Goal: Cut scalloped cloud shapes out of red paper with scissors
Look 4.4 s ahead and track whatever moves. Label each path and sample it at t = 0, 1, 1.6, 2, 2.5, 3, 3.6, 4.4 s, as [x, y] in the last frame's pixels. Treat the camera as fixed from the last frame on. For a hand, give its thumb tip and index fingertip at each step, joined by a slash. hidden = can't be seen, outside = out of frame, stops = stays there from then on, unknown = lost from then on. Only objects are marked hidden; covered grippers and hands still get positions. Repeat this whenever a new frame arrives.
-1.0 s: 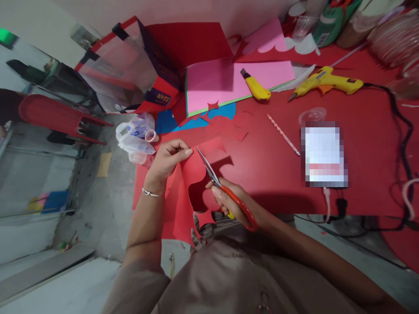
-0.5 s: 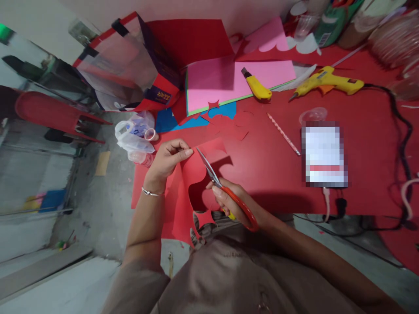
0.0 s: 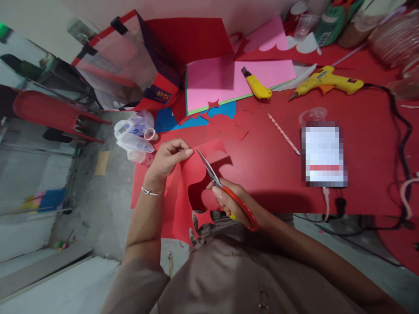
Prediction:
right hand: [212, 187]/[210, 194] [213, 189]/[213, 197] [214, 189]/[217, 200] [214, 190]/[220, 201] [213, 193]/[222, 203] [215, 193]/[226, 203] [215, 193]/[229, 204] [216, 196]/[228, 206]

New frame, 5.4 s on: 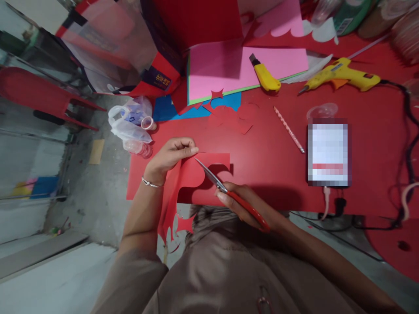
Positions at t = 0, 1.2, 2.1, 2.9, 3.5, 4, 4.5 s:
scissors with red and yellow handles: [226, 190] [274, 187] [253, 205] [240, 201] [240, 195] stops
red paper sheet with scalloped cutouts: [175, 181] [214, 183] [190, 174] [188, 163] [187, 162] stops
left hand: [201, 151]/[190, 156] [237, 205]/[251, 184] [164, 204]/[179, 198] [230, 169]/[214, 181] [229, 165]/[214, 182] [230, 162]/[216, 181] [228, 162]/[218, 181]
right hand: [217, 195]/[229, 204] [273, 186]/[258, 192] [247, 208]/[240, 200] [232, 208]/[227, 210] [232, 199]/[230, 209] stops

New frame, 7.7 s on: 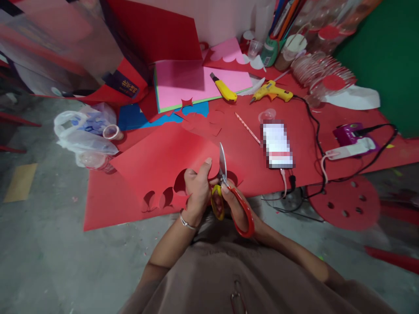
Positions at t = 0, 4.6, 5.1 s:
scissors with red and yellow handles: [225, 182] [223, 187] [227, 193]
right hand: [220, 185]/[217, 201] [221, 188]/[211, 193] [227, 190]/[221, 205]

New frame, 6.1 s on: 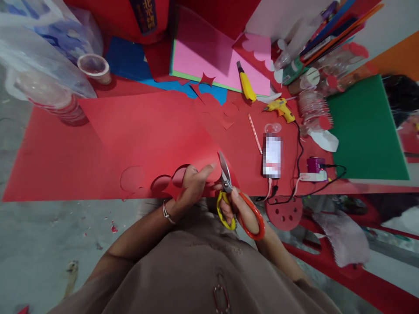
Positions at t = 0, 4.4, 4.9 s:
scissors with red and yellow handles: [228, 188] [223, 201] [215, 209]
red paper sheet with scalloped cutouts: [157, 140] hidden [166, 148]
right hand: [231, 188]/[214, 192] [225, 203]/[208, 206] [218, 218]/[200, 211]

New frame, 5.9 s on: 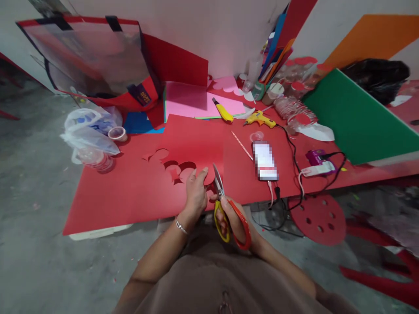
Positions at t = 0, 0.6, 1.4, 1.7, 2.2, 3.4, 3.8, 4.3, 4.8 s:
red paper sheet with scalloped cutouts: [194, 143] [187, 147] [185, 148] stops

